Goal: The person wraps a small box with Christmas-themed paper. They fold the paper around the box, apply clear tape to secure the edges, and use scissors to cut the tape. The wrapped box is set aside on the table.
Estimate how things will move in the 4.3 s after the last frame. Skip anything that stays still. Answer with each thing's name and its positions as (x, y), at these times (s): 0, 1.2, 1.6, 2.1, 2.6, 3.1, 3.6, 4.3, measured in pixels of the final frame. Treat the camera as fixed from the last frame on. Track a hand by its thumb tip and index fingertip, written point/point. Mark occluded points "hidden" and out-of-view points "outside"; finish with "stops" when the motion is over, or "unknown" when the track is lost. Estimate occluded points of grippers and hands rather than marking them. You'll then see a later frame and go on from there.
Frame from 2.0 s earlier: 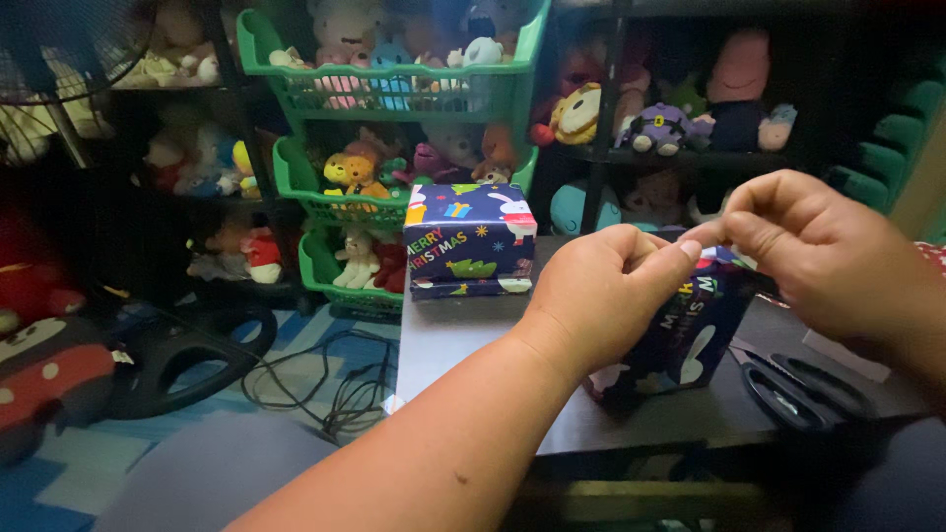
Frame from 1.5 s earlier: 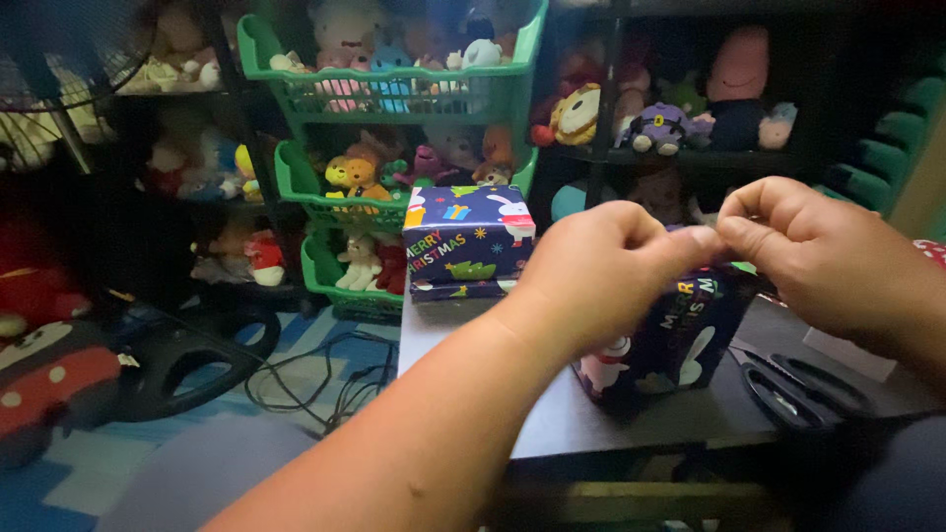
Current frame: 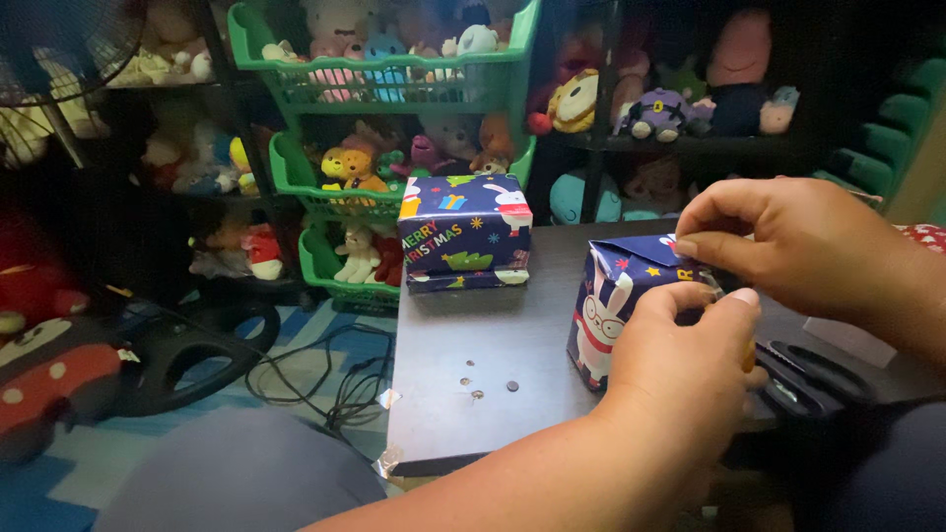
clear tape roll with yellow core: (748, 355) (744, 364) (745, 370) (737, 374) (726, 366) (715, 359) (680, 316) (665, 340)
black-handled scissors: (801, 375) (801, 375) (801, 375) (801, 375) (801, 375) (773, 365) (804, 356) (830, 285)
left hand: (752, 303)/(720, 301) (748, 312)/(714, 309) (750, 315)/(711, 309) (741, 317)/(704, 311) (727, 316)/(703, 311) (720, 315)/(692, 307) (710, 314)/(690, 302) (680, 305)/(681, 294)
right hand: (675, 247)/(685, 247) (672, 253)/(664, 222) (674, 250)/(661, 242) (695, 257)/(671, 258) (690, 287)/(670, 260) (779, 393)/(793, 363) (834, 363)/(830, 365) (835, 350)/(835, 359)

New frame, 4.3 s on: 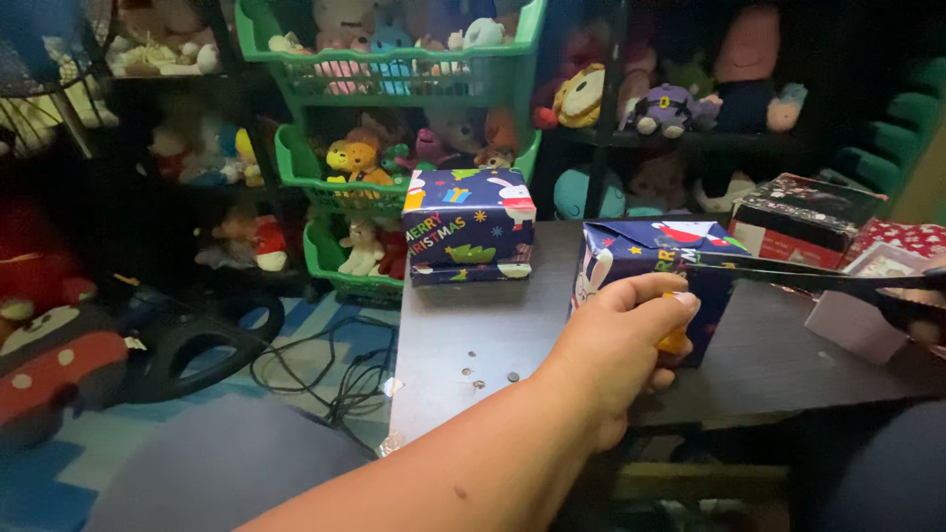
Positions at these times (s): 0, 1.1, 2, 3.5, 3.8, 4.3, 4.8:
clear tape roll with yellow core: (673, 335) (672, 336) hidden (461, 311) stops
black-handled scissors: (843, 281) (816, 270) (865, 362) hidden hidden (806, 395) (806, 395)
left hand: (689, 300)/(689, 289) (688, 307)/(688, 297) (471, 294)/(475, 270) (642, 307)/(576, 224) stops
right hand: (845, 347)/(846, 357) (800, 302)/(815, 310) (808, 383)/(842, 370) (728, 392)/(684, 279) (709, 379)/(691, 268) (684, 345)/(669, 249) (674, 342)/(687, 252)

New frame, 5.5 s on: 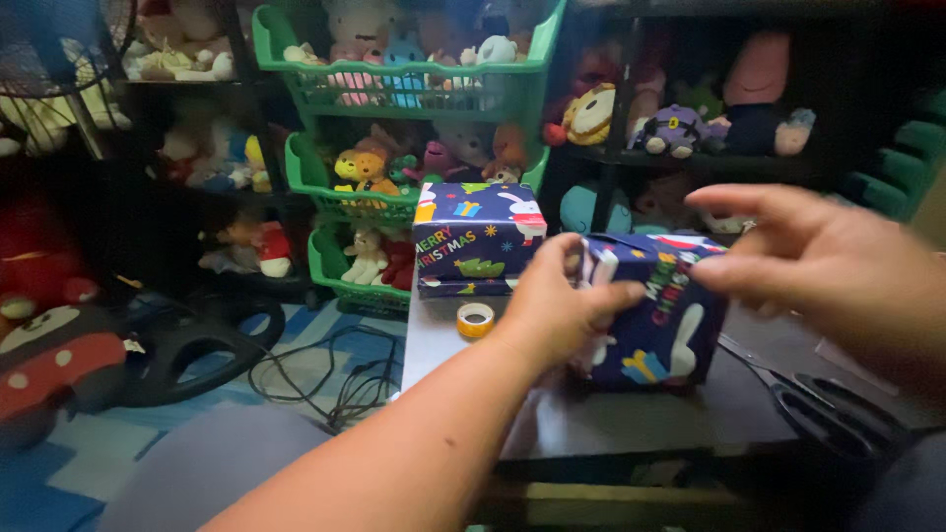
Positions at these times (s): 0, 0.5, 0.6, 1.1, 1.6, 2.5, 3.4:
small box wrapped in navy Christmas paper: (650, 310) (632, 256) (626, 253) (638, 259) (688, 255) (693, 311) (710, 295)
left hand: (637, 292)/(589, 242) (568, 224)/(572, 236) (562, 221)/(569, 232) (568, 226)/(577, 246) (640, 236)/(642, 244) (638, 253)/(645, 285) (674, 343)/(644, 255)
right hand: (706, 277)/(705, 214) (795, 280)/(778, 274) (799, 290)/(776, 279) (763, 288)/(731, 319) (747, 242)/(713, 289) (730, 257)/(699, 290) (831, 240)/(765, 315)

